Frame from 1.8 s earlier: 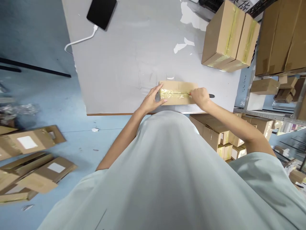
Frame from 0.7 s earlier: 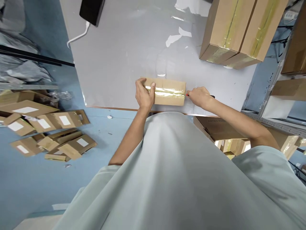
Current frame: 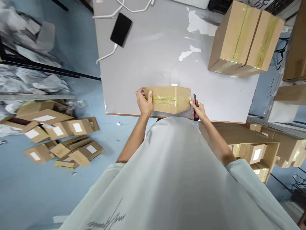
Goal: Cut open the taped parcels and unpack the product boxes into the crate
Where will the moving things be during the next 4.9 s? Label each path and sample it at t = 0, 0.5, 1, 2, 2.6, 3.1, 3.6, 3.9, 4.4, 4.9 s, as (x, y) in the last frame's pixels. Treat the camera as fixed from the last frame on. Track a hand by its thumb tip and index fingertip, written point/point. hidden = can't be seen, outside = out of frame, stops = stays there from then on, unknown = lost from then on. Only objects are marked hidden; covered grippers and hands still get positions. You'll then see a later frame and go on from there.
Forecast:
small taped cardboard parcel: (168, 100) (179, 98) (175, 99) (176, 98) (176, 98) (177, 99) (177, 95) stops
red and black utility knife: (196, 107) (198, 102) (188, 102) (164, 103) (164, 107) (186, 112) (194, 104) stops
left hand: (151, 91)/(145, 87) (166, 90)/(166, 87) (164, 87)/(167, 88) (165, 89)/(167, 87) (163, 88)/(165, 88) (171, 91)/(175, 85) (189, 105)/(193, 96) stops

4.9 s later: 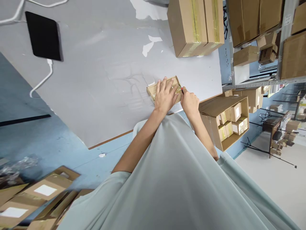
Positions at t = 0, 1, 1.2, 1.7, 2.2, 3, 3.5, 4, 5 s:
small taped cardboard parcel: (165, 91) (152, 99) (146, 101) (156, 95) (153, 97) (151, 97) (152, 97) (154, 96) (148, 100)
red and black utility knife: (183, 90) (183, 93) (173, 95) (180, 92) (155, 99) (147, 99) (145, 98) (153, 98) (177, 95)
left hand: (181, 94)/(180, 86) (156, 104)/(152, 94) (140, 107)/(135, 97) (135, 103)/(134, 95) (144, 107)/(134, 94) (145, 108)/(137, 94) (143, 108)/(135, 94) (143, 105)/(133, 94) (133, 109)/(122, 97)
right hand: (183, 95)/(183, 89) (178, 91)/(178, 94) (166, 92)/(170, 96) (173, 91)/(177, 94) (151, 101)/(157, 100) (143, 103)/(149, 98) (142, 100)/(147, 97) (144, 102)/(143, 104) (169, 92)/(172, 95)

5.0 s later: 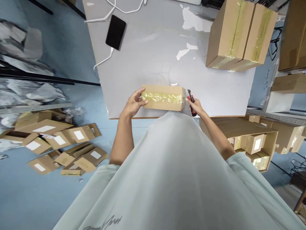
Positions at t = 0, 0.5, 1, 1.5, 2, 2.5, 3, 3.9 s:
small taped cardboard parcel: (164, 98) (167, 99) (175, 98) stops
red and black utility knife: (192, 102) (192, 100) (193, 96) (167, 107) (163, 106) (162, 105) (162, 110) (195, 107)
left hand: (148, 102)/(145, 89) (150, 102)/(147, 88) (159, 91)/(160, 87) (160, 93)/(161, 89) (162, 93)/(163, 89) (162, 92)/(164, 86) (161, 93)/(162, 87) (188, 102)/(189, 96)
right hand: (185, 97)/(187, 101) (182, 98)/(186, 94) (187, 97)/(191, 92) (165, 109)/(166, 99) (162, 110)/(165, 100) (162, 109)/(165, 100) (163, 114)/(166, 105) (194, 109)/(195, 99)

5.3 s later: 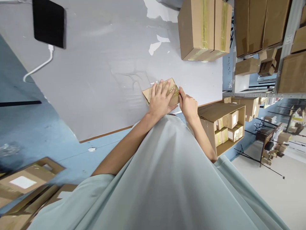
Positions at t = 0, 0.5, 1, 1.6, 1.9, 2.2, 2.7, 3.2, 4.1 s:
red and black utility knife: (180, 94) (178, 94) (178, 94) (181, 96) (183, 98) (185, 99) (182, 93) (182, 92) (186, 93)
right hand: (180, 96)/(180, 85) (180, 98)/(180, 86) (181, 98)/(180, 86) (182, 97)/(181, 94) (183, 98)/(181, 95) (185, 101)/(182, 96) (182, 96)/(180, 88) (183, 96)/(180, 92) (187, 99)/(184, 96)

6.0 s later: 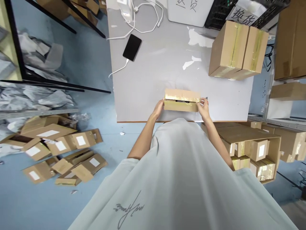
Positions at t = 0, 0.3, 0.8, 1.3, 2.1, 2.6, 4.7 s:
crumpled white packing paper: hidden (183, 102) (183, 102) (183, 102) (191, 102) (185, 102) (147, 99)
left hand: (164, 98)/(167, 101) (164, 102)/(164, 103) (173, 115)/(181, 110) (166, 112)/(164, 104) (187, 106)/(189, 96) (181, 101)/(184, 99) (179, 108)/(183, 102)
right hand: (197, 103)/(199, 99) (198, 101)/(199, 95) (189, 106)/(198, 90) (204, 109)/(207, 102) (196, 101)/(194, 87) (192, 101)/(188, 98) (190, 107)/(188, 105)

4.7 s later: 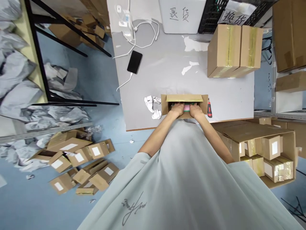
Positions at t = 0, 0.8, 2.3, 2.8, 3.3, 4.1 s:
green and pink product box: (186, 108) (185, 107) (175, 94) (182, 91) (185, 91) (203, 88)
left hand: (182, 111)/(185, 104) (182, 108)/(184, 100) (164, 127)/(168, 106) (171, 119)/(151, 97) (181, 110)/(173, 107) (192, 104)/(194, 102)
right hand: (192, 109)/(190, 107) (189, 111)/(189, 104) (184, 69)/(178, 70) (189, 66)/(186, 74) (207, 61)/(200, 65) (209, 65)/(205, 61)

